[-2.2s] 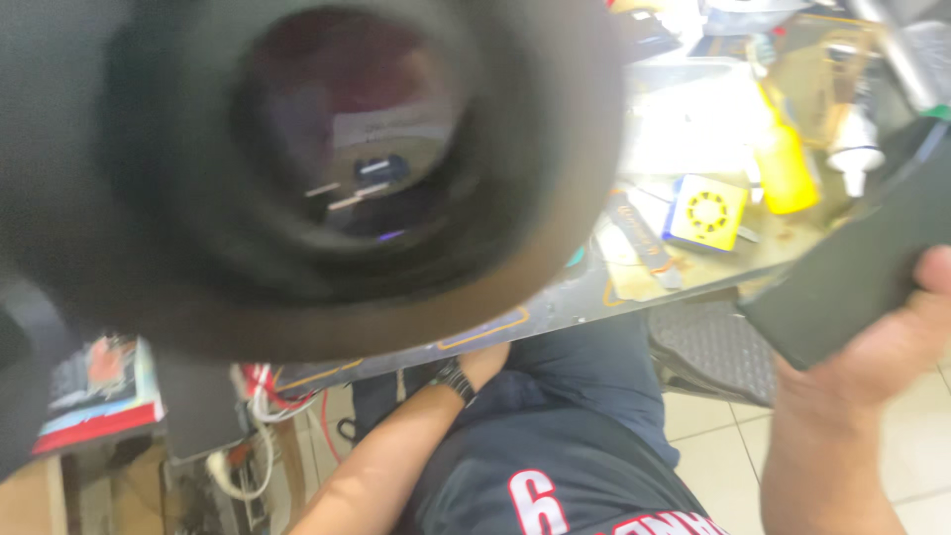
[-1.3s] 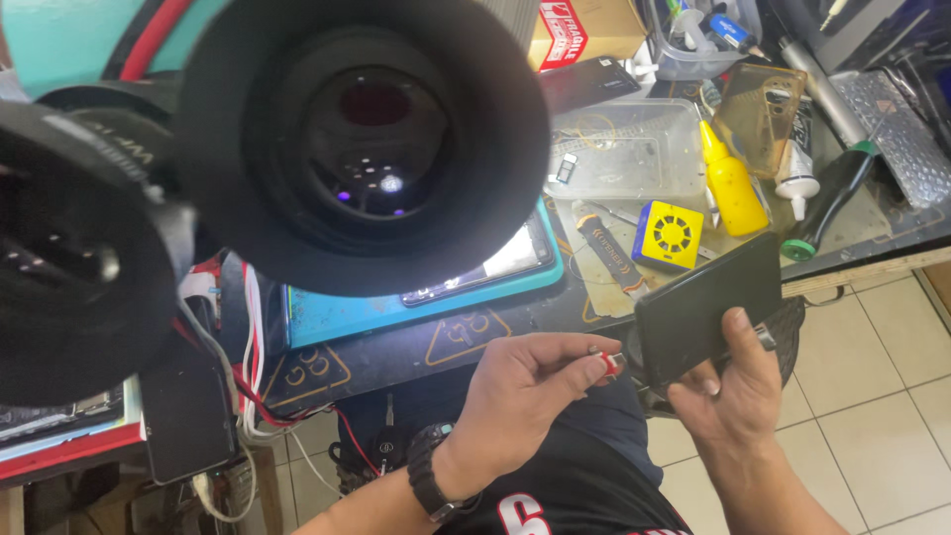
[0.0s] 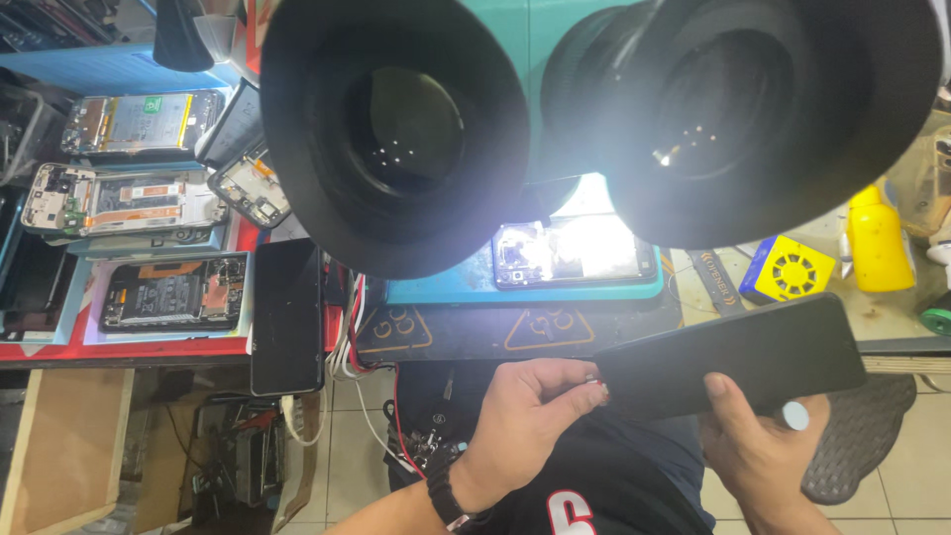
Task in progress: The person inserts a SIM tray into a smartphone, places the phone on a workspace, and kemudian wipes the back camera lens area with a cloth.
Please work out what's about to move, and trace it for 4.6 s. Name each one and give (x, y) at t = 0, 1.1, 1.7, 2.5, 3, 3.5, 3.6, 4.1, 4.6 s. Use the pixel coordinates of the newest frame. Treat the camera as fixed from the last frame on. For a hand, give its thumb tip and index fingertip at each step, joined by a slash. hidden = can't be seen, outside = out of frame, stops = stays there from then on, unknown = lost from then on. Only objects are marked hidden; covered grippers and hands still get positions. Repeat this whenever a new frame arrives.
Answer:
dark purple-grey smartphone: (731, 361) (458, 267) hidden hidden (441, 211) stops
red charging cable with multi-plug head: (599, 391) (406, 437) (411, 436) (424, 278) stops
slim silver screwdriver: (794, 416) (647, 347) (688, 326) hidden hidden hidden hidden hidden hidden
left hand: (596, 395)/(600, 384) (484, 263)/(447, 232) (486, 237)/(452, 197) (629, 320)/(608, 277) (651, 303)/(659, 263) (642, 323)/(611, 238) (641, 323)/(629, 235) (618, 330)/(613, 241) (629, 337)/(619, 251)
right hand: (714, 379)/(744, 354) (636, 376)/(631, 292) (648, 320)/(679, 293) (794, 173)/(916, 87) (734, 214)/(710, 145) (720, 205)/(688, 155) (712, 199)/(679, 151) (760, 185)/(728, 143) (737, 196)/(709, 159)

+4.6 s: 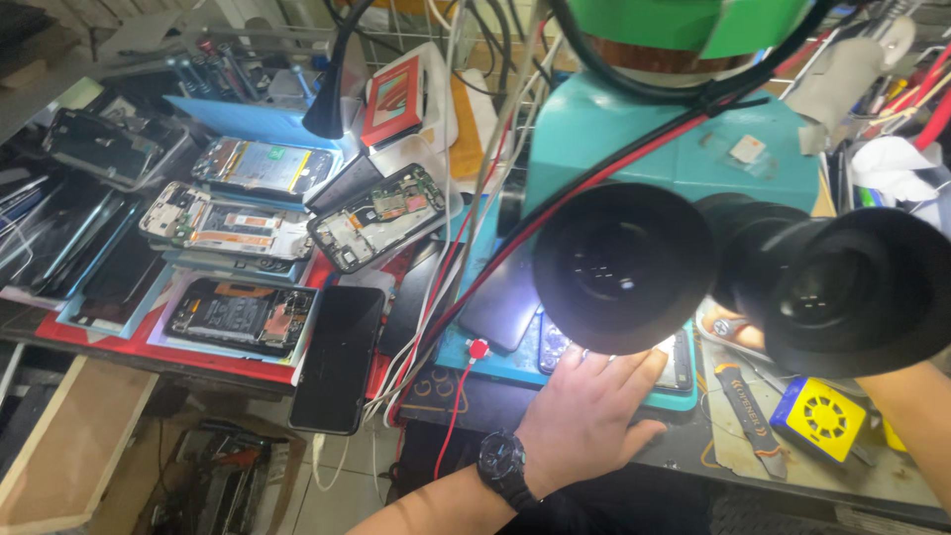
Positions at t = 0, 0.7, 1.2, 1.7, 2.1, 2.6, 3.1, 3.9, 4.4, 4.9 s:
left hand: (658, 439)/(659, 358) (655, 423)/(653, 342) (651, 420)/(647, 337) (646, 404)/(654, 374) (634, 398)/(656, 383) (640, 408)/(650, 360) (643, 416)/(647, 374) stops
right hand: (758, 323)/(735, 285) (743, 323)/(716, 293) (759, 315)/(740, 288) (710, 377)/(711, 349) (688, 380)/(689, 349) (708, 378)/(702, 353) (691, 373)/(691, 348) (691, 385)/(700, 358) (697, 402)/(706, 355) (690, 391)/(696, 352)

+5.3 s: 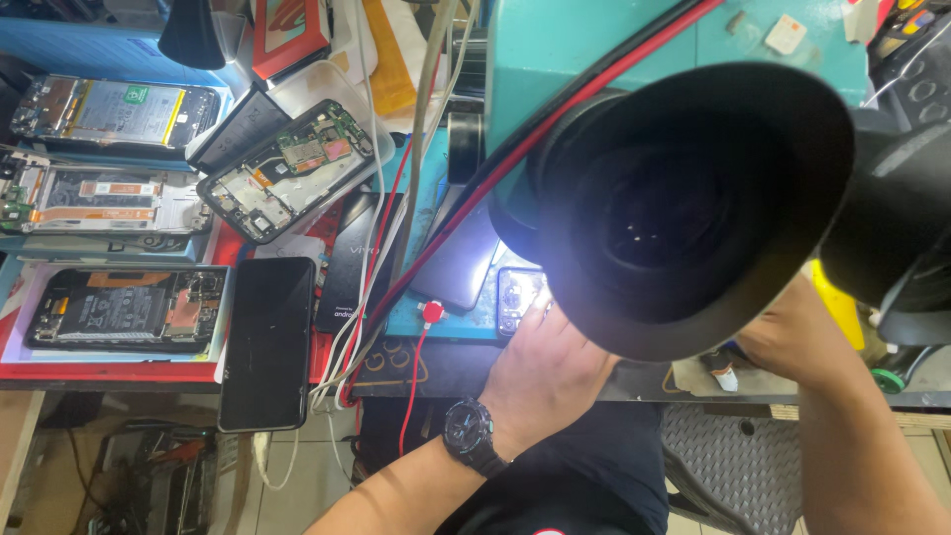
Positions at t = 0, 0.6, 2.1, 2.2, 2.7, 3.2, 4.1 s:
left hand: (615, 353)/(621, 325) (637, 371)/(640, 318) (628, 371)/(636, 317) (628, 374)/(635, 327) (631, 369)/(643, 321) (626, 377)/(638, 330) (645, 398)/(653, 310)
right hand: (697, 304)/(691, 284) (732, 278)/(788, 251) (675, 262)/(695, 235) (675, 264)/(695, 236) (689, 294)/(706, 269) (693, 306)/(725, 266) (791, 239)/(829, 201)

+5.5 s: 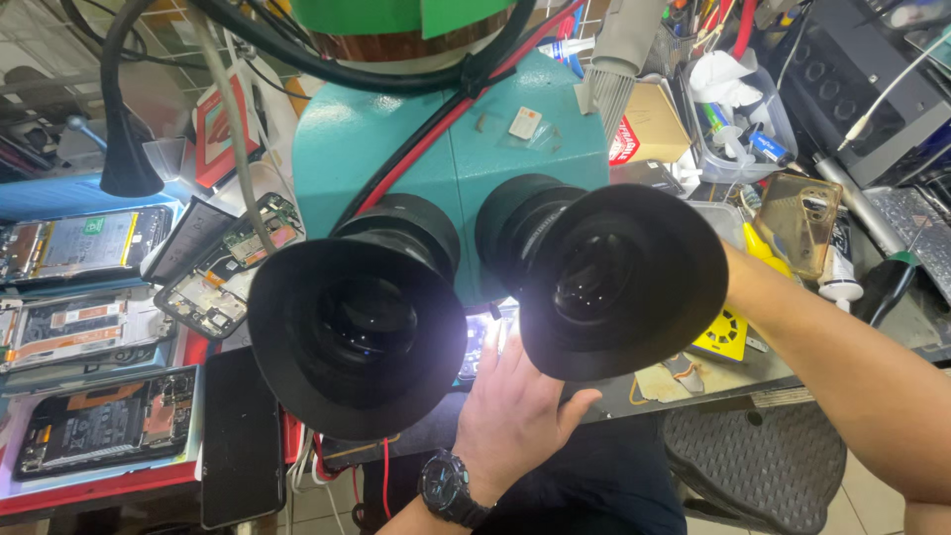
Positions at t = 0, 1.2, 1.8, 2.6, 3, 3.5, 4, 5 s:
left hand: (595, 400)/(576, 336) (590, 400)/(547, 369) (586, 402)/(544, 351) (587, 411)/(541, 363) (587, 408)/(545, 343) (585, 409)/(560, 329) stops
right hand: (619, 289)/(608, 248) (638, 272)/(630, 233) (645, 284)/(638, 248) (627, 269)/(622, 236) (629, 266)/(625, 234) (645, 262)/(643, 230) (618, 234)/(616, 205) (648, 238)/(641, 210)

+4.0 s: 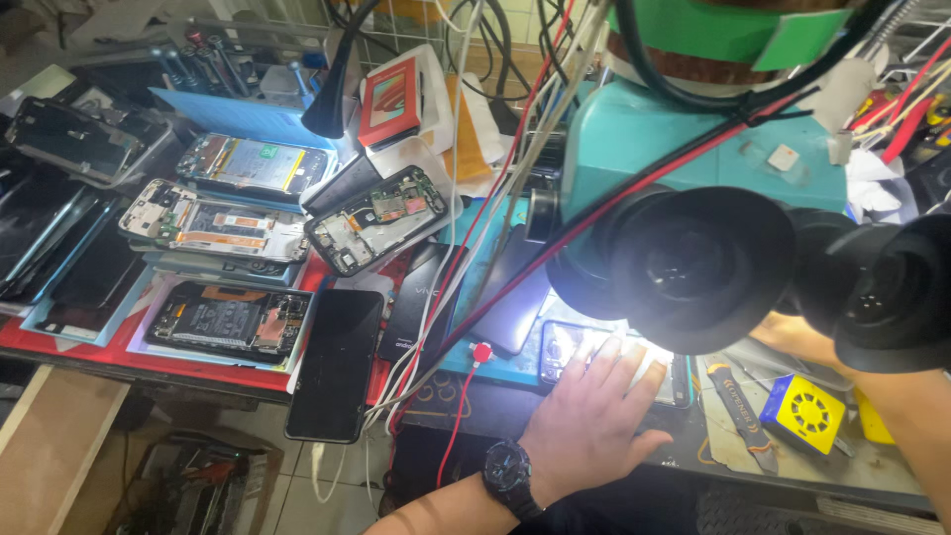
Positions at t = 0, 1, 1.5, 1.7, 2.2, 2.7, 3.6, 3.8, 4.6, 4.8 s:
small SIM tray: hidden hidden hidden hidden hidden hidden (648, 446) (626, 434) (636, 432) (634, 434)
left hand: (666, 445)/(659, 362) (662, 439)/(657, 362) (670, 435)/(671, 348) (673, 436)/(669, 353) (672, 436)/(669, 350) (673, 437)/(670, 356) (643, 449)/(639, 437) (625, 428)/(623, 413) (630, 433)/(633, 417) (626, 433)/(628, 420)
right hand: (728, 294)/(733, 265) (753, 307)/(754, 279) (770, 315)/(776, 291) (769, 318)/(776, 294) (777, 312)/(782, 290) (786, 304)/(790, 286) (652, 458)/(654, 455) (635, 442)/(630, 438) (641, 439)/(642, 429) (641, 441)/(642, 431)

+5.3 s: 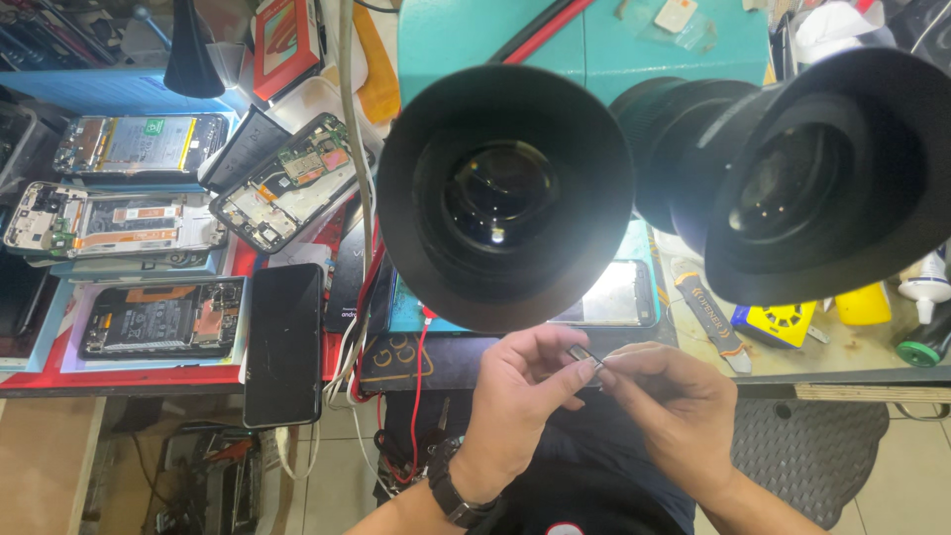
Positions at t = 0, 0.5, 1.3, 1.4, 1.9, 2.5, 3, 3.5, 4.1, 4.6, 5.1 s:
blue smartphone with open back: (606, 296) (606, 296) (606, 296) (606, 296) (606, 296) (567, 323) (641, 404) (623, 415) (621, 407) (629, 411) (627, 429)
small SIM tray: (587, 360) (587, 362) (580, 374) (578, 376) (556, 388) (500, 362) (573, 354) (582, 361) (568, 366) (575, 365) (568, 372)
left hand: (586, 367)/(582, 340) (586, 367)/(583, 361) (583, 379)/(580, 367) (585, 384)/(584, 370) (553, 389)/(551, 385) (497, 365)/(499, 359) (566, 359)/(562, 355) (577, 357)/(574, 356) (566, 369)/(565, 361) (560, 391)/(582, 325) (565, 393)/(582, 343)
right hand: (610, 376)/(611, 365) (604, 373)/(605, 362) (603, 382)/(602, 371) (603, 384)/(602, 374) (594, 375)/(600, 335) (615, 354)/(595, 293) (666, 400)/(631, 353) (649, 410)/(611, 365) (641, 424)/(628, 366) (653, 422)/(631, 353) (651, 438)/(623, 373)

